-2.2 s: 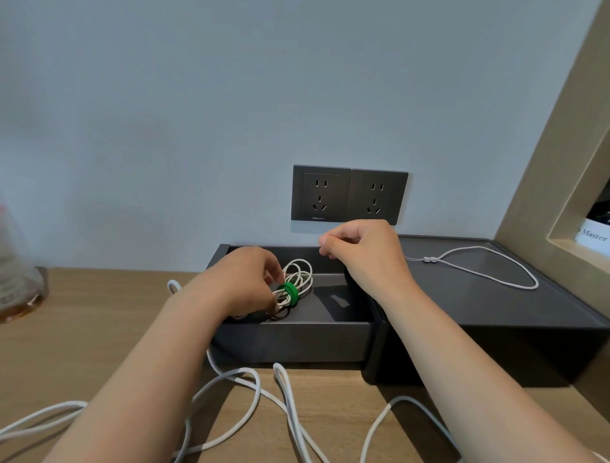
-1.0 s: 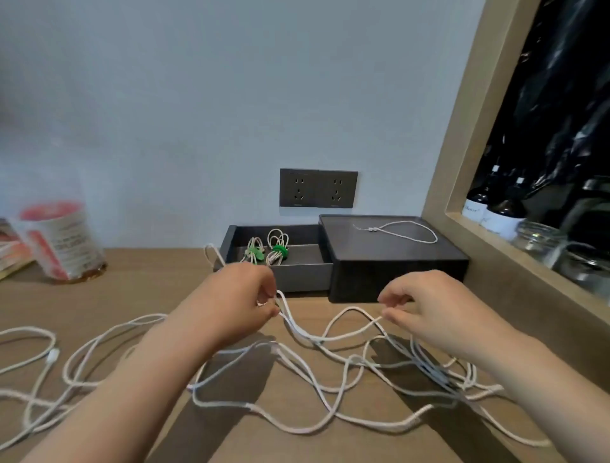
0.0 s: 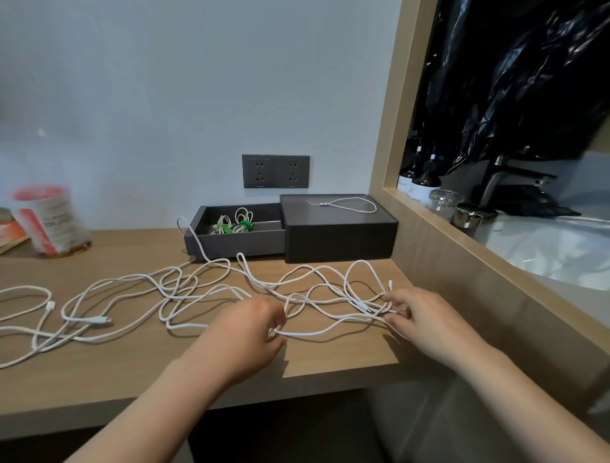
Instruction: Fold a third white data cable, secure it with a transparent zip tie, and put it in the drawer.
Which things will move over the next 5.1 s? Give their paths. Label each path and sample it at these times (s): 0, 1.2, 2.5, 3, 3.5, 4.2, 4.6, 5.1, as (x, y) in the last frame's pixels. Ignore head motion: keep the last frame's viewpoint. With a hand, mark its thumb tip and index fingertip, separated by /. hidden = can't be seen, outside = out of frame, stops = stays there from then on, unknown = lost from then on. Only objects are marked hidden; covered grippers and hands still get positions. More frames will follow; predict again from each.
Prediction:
white data cable: (329, 329) (306, 324) (360, 309) (361, 332) (323, 324) (308, 331) (310, 329) (340, 277)
left hand: (292, 325)/(292, 315) (253, 351)/(244, 354) (320, 340)/(310, 319) (299, 326)/(284, 327) (303, 321)/(293, 329) (282, 305)/(281, 315) (284, 303)/(284, 313) (269, 303)/(273, 311)
right hand: (382, 312)/(377, 295) (328, 314)/(336, 327) (373, 241)/(371, 248) (377, 270)/(374, 260) (341, 318)/(334, 317) (304, 319)/(309, 294) (301, 322)/(307, 319) (378, 267)/(369, 279)

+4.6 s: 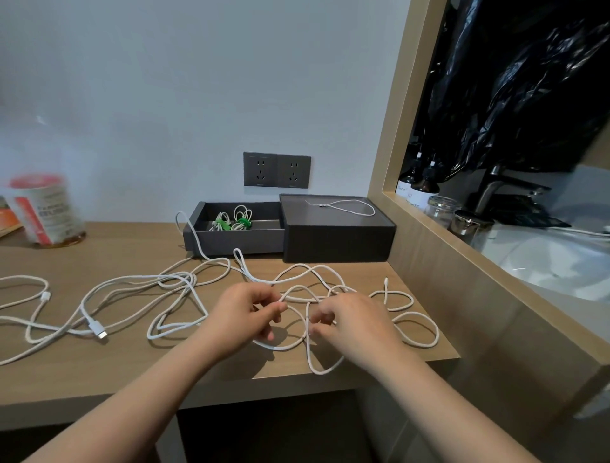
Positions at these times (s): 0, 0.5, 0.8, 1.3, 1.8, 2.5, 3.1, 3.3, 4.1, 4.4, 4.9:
white data cable: (308, 329) (340, 279) (311, 329) (343, 293) (302, 306) (337, 277) (402, 240) (401, 248) (405, 318) (396, 320) (403, 277)
white data cable: (274, 282) (274, 282) (274, 282) (274, 282) (274, 282) (274, 282) (274, 282) (274, 282) (315, 274) (294, 264) (276, 277)
left hand: (284, 302)/(284, 312) (269, 302)/(272, 310) (274, 298)/(274, 309) (268, 301)/(272, 310) (269, 302)/(268, 318) (264, 286)/(269, 297) (278, 303)/(275, 286) (300, 303)/(297, 283) (321, 277)/(320, 291) (291, 260)/(295, 274) (271, 276)/(272, 288)
right hand: (300, 321)/(306, 319) (378, 270)/(369, 282) (319, 312)/(312, 269) (376, 269)/(371, 295) (317, 297)/(324, 293) (348, 269)/(345, 283) (388, 201)/(378, 214) (390, 212)/(380, 221) (398, 300)/(401, 283) (389, 306)/(403, 313) (404, 257)/(411, 270)

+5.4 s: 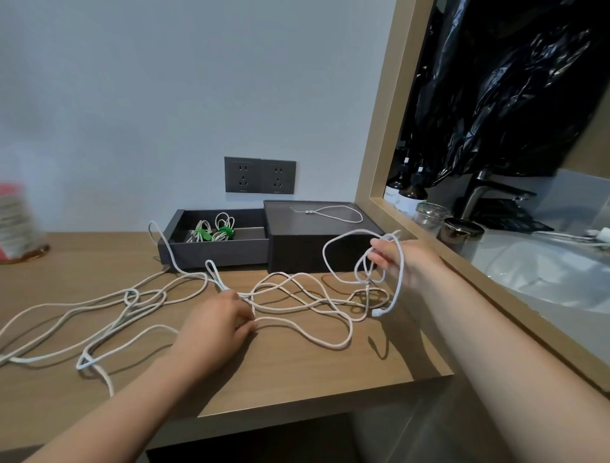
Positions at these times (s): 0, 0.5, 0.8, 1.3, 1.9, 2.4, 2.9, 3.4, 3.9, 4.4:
white data cable: (370, 263) (352, 278) (337, 289) (350, 279) stops
white data cable: (257, 304) (276, 303) (256, 311) (220, 343) (170, 345) (170, 319) stops
white data cable: (95, 305) (95, 305) (95, 305) (95, 305) (95, 305) (95, 305) (95, 305) (172, 293) (175, 291) (176, 309)
left hand: (261, 317)/(258, 317) (279, 322)/(271, 274) (266, 319)/(261, 296) (183, 383)/(177, 358) (149, 376)/(149, 361) (104, 343)/(84, 298) (153, 248)/(138, 230) (163, 232)/(163, 255) (176, 226)/(188, 242) (196, 261)/(203, 240)
right hand: (371, 244)/(370, 249) (359, 255)/(383, 245) (335, 269)/(341, 238) (241, 340)/(236, 308) (218, 357)/(217, 311) (246, 335)/(246, 312) (244, 246)/(251, 219) (252, 237)/(260, 219) (261, 233)/(264, 216) (260, 235)/(262, 218)

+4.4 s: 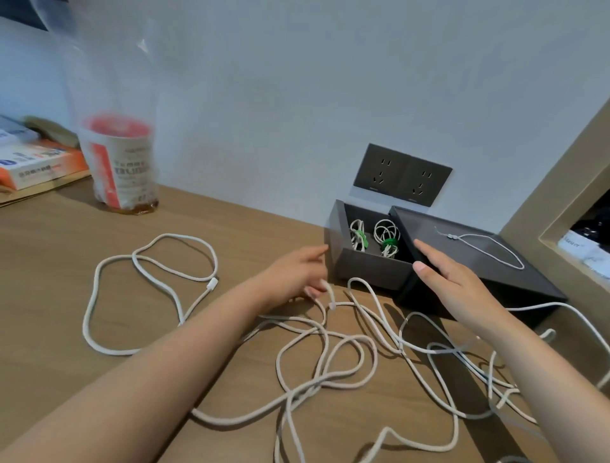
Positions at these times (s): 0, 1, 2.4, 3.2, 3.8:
white data cable: (286, 320) (299, 330) (341, 311) stops
small transparent zip tie: hidden hidden (369, 236) (370, 235) (420, 245)
left hand: (328, 272)/(332, 244) (316, 300)/(318, 286) (368, 229)/(357, 227) (368, 225)/(360, 231) (417, 238)/(410, 242)
right hand: (414, 260)/(412, 235) (402, 249)/(403, 242) (432, 249)/(425, 246) (434, 250)/(430, 251) (454, 246)/(446, 242)

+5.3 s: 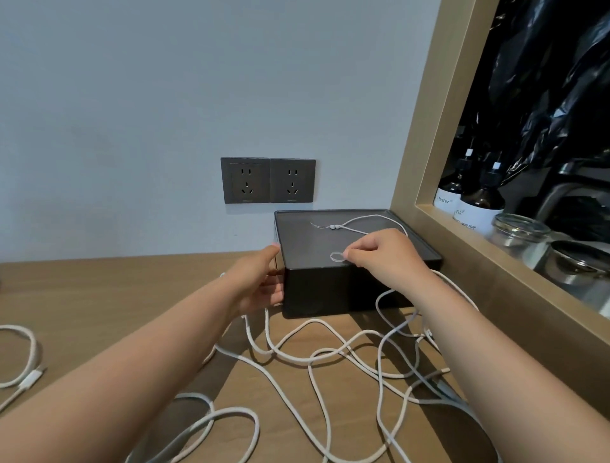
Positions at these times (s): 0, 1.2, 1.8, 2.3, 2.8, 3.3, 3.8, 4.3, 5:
dark gray drawer: (280, 272) (223, 273) (209, 293) stops
white data cable: (415, 344) (415, 344) (394, 346) (405, 353) (393, 301) (401, 287) (378, 325) (390, 316) (397, 328)
left hand: (284, 248)/(290, 274) (172, 254)/(174, 287) (267, 359)/(272, 332) (303, 429)/(309, 400) outside/(316, 382) outside unknown
right hand: (345, 250)/(342, 255) (339, 251)/(342, 245) (382, 362)/(387, 377) (418, 402)/(426, 429) (545, 248)/(522, 256) unknown

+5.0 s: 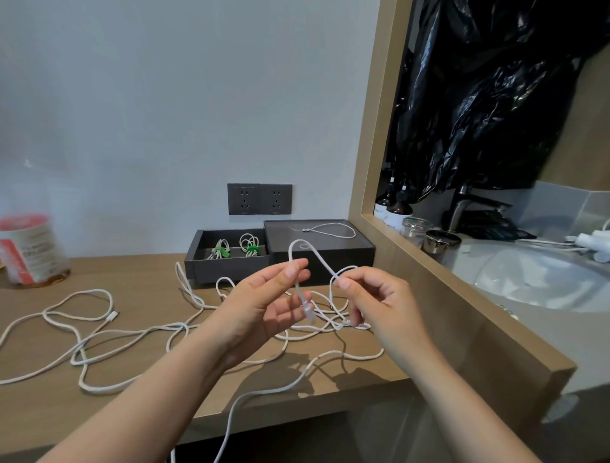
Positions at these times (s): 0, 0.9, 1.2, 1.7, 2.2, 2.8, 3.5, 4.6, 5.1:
white data cable: (326, 267) (323, 288) (323, 299) (318, 307) (317, 295) (312, 307) (303, 307) (316, 272) (317, 269)
left hand: (299, 269)/(312, 263) (309, 256)/(312, 262) (305, 251)/(317, 253) (283, 243)/(302, 239) (271, 259)/(295, 261) (279, 261)/(310, 270) (276, 263)/(277, 272) (314, 295)/(306, 292) (318, 293)/(309, 292)
right hand: (343, 280)/(333, 286) (338, 321)/(335, 322) (343, 319)/(341, 322) (364, 309)/(359, 313) (357, 288)/(350, 290) (355, 288)/(351, 306) (347, 300)/(353, 313) (335, 259)/(331, 261) (332, 259)/(330, 260)

